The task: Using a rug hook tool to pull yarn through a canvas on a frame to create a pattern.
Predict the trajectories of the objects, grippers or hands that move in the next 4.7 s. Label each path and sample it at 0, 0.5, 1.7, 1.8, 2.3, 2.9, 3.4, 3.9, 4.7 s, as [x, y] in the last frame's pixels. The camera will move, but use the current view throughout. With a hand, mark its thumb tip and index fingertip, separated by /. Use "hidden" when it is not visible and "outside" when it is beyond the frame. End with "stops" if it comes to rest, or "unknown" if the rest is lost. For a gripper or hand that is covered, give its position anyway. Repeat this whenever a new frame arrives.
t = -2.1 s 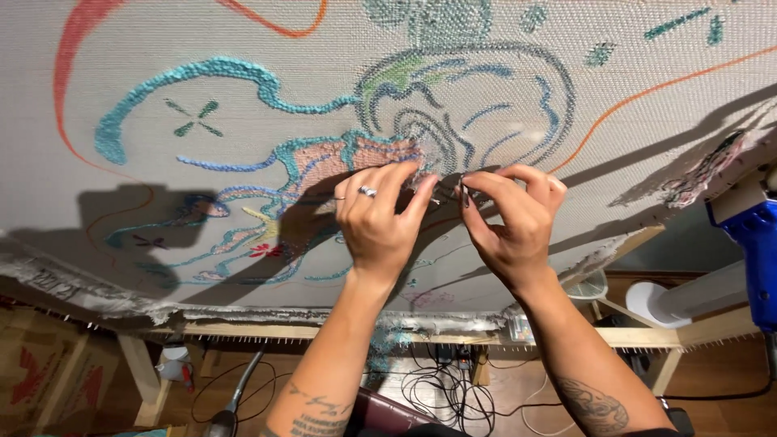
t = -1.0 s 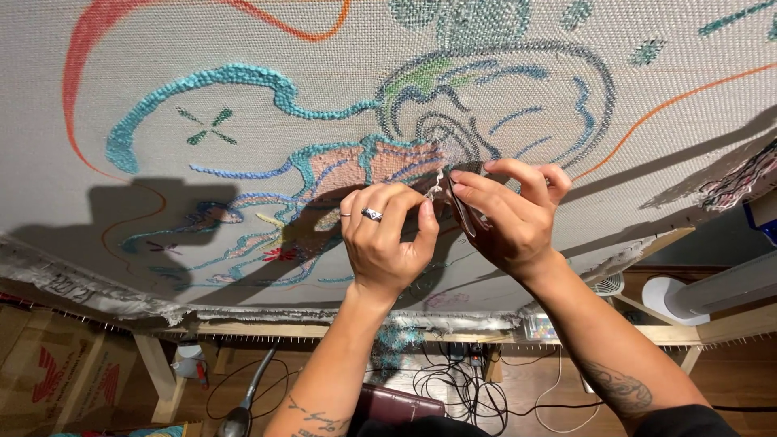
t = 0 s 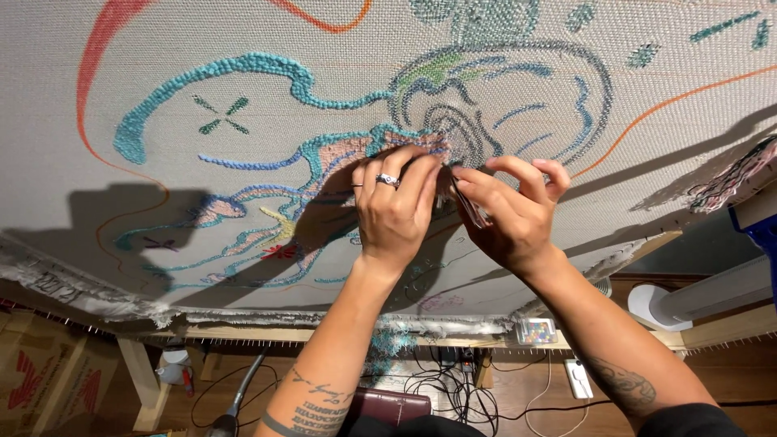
metal tweezers: [471, 206] [472, 230] [466, 202] [474, 216] [470, 198] [472, 199] [492, 204] [474, 198] [473, 212]
left hand: [439, 167]/[438, 158] [437, 180]/[433, 155] [441, 187]/[435, 153] [442, 186]/[435, 154] [444, 187]/[438, 153] [444, 187]/[439, 150] [445, 185]/[446, 140] stops
right hand: [458, 193]/[458, 185] [457, 207]/[457, 212] [456, 181]/[454, 180] [460, 195]/[458, 193] [466, 184]/[462, 174] [462, 188]/[461, 177] [472, 184]/[485, 185] [455, 177]/[460, 177] [449, 187]/[458, 191]

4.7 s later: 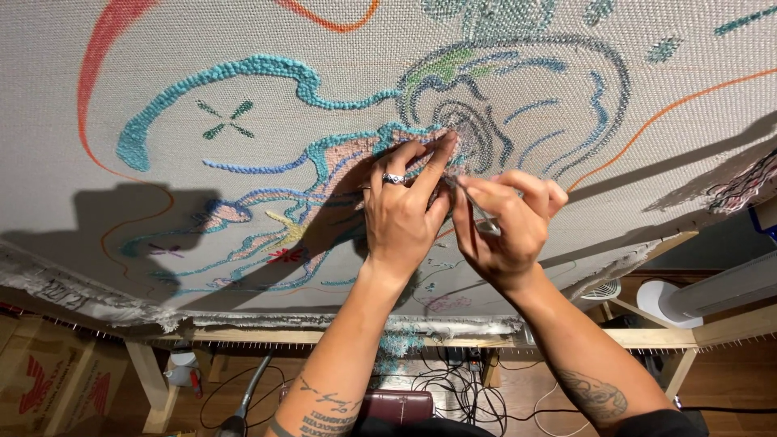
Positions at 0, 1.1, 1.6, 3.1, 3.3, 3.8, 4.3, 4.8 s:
metal tweezers: [480, 212] [481, 191] [482, 188] [479, 229] [498, 204] [531, 202] [521, 207] [490, 206]
teal yarn tuft: hidden hidden hidden [449, 189] [465, 178] [488, 181] [446, 194] [446, 199]
left hand: [449, 186]/[455, 140] [447, 183]/[454, 138] [448, 184]/[455, 137] [455, 188]/[455, 138] [455, 188]/[455, 143] [462, 163]/[462, 159] [435, 183]/[437, 182] [452, 200]/[456, 188]
right hand: [455, 187]/[465, 191] [464, 169]/[472, 178] [462, 167]/[472, 175] [456, 208]/[463, 211] [474, 183]/[483, 185] [503, 182]/[515, 187] [493, 191]/[505, 195] [466, 201]/[473, 197]

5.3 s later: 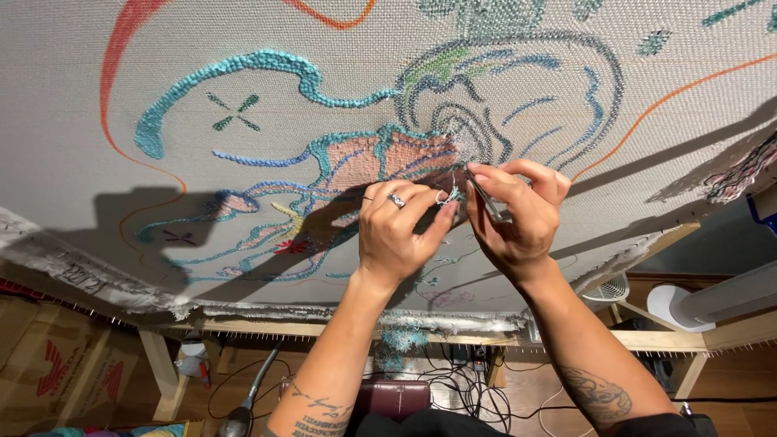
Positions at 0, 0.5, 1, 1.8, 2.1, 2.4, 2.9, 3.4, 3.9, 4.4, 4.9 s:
metal tweezers: [486, 199] [482, 201] [481, 214] [475, 211] [468, 185] [481, 190] [473, 180] [482, 189] [504, 194] [487, 186] [476, 180]
left hand: [454, 203]/[444, 194] [440, 194]/[443, 186] [442, 191]/[435, 161] [445, 185]/[449, 136] [446, 184]/[450, 136] [447, 183]/[451, 137] [446, 186]/[451, 135] stops
right hand: [464, 177]/[472, 181] [463, 185]/[472, 189] [458, 191]/[465, 194] [454, 190]/[462, 194] [453, 163]/[459, 170] [464, 167]/[468, 179] [457, 159]/[462, 168] [461, 165]/[471, 173] [483, 167]/[488, 176] [471, 162]/[473, 170] [460, 159]/[465, 167]

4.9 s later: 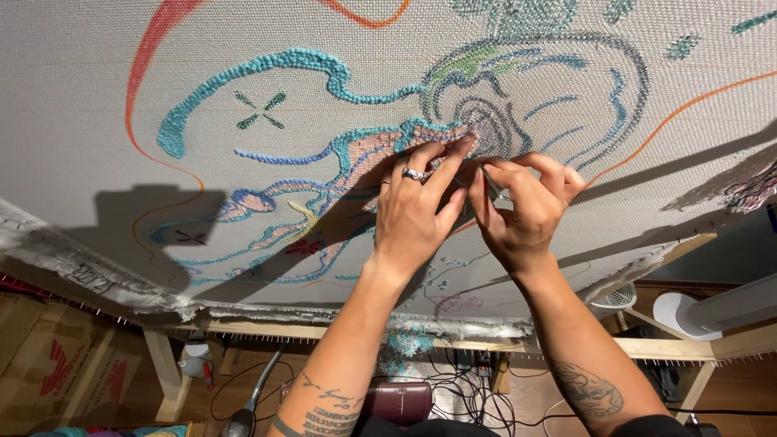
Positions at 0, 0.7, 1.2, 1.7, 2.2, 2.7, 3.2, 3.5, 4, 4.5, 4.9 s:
metal tweezers: [493, 185] [491, 188] [491, 191] [511, 201] [502, 195] [490, 188] [493, 192] [500, 195] [493, 185] [490, 188] [508, 195]
right hand: [477, 163]/[482, 171] [473, 168]/[477, 171] [476, 174]/[483, 174] [493, 182]/[499, 185] [485, 170]/[488, 175] [474, 168]/[480, 173] [477, 171]/[483, 175] [483, 172]/[489, 176] [476, 167]/[482, 171] [475, 173]/[484, 175] [493, 172]/[498, 177]

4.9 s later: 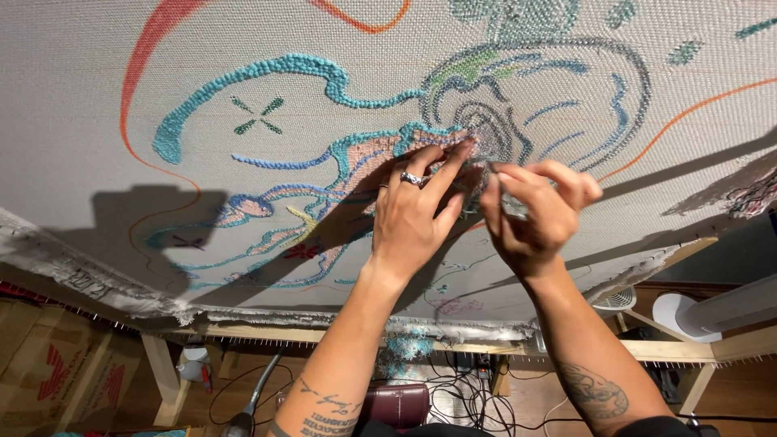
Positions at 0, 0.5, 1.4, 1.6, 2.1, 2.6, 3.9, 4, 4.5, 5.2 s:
metal tweezers: [506, 197] [487, 188] [536, 199] [557, 203] [517, 213] [506, 198] [507, 216] stops
left hand: [457, 200]/[468, 147] [456, 200]/[468, 144] [493, 186]/[482, 161] [490, 180]/[489, 177] [459, 225]/[454, 224] [475, 194]/[480, 160] [474, 190]/[481, 145] stops
right hand: [491, 174]/[496, 179] [466, 169]/[474, 175] [513, 190]/[521, 188] [528, 194]/[539, 196] [496, 201]/[508, 203] [489, 183]/[498, 186] [485, 193]/[495, 200] [483, 186]/[493, 195] stops

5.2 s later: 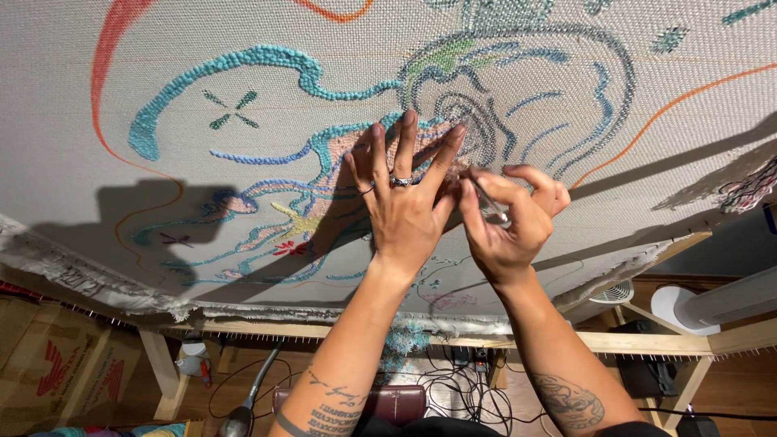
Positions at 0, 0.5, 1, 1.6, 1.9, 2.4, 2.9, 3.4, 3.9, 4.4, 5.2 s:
metal tweezers: [488, 203] [490, 199] [489, 185] [491, 195] [487, 197] [482, 188] [484, 201] [482, 187] [483, 199] [480, 217] [486, 194]
right hand: [465, 181]/[475, 186] [470, 179]/[476, 184] [470, 168]/[479, 170] [468, 174]/[478, 181] [469, 172]/[473, 180] [463, 169]/[470, 176] [461, 181]/[469, 187] [461, 168]/[470, 176] [462, 179]/[474, 188] [455, 192]/[463, 197] [464, 177]/[474, 186]

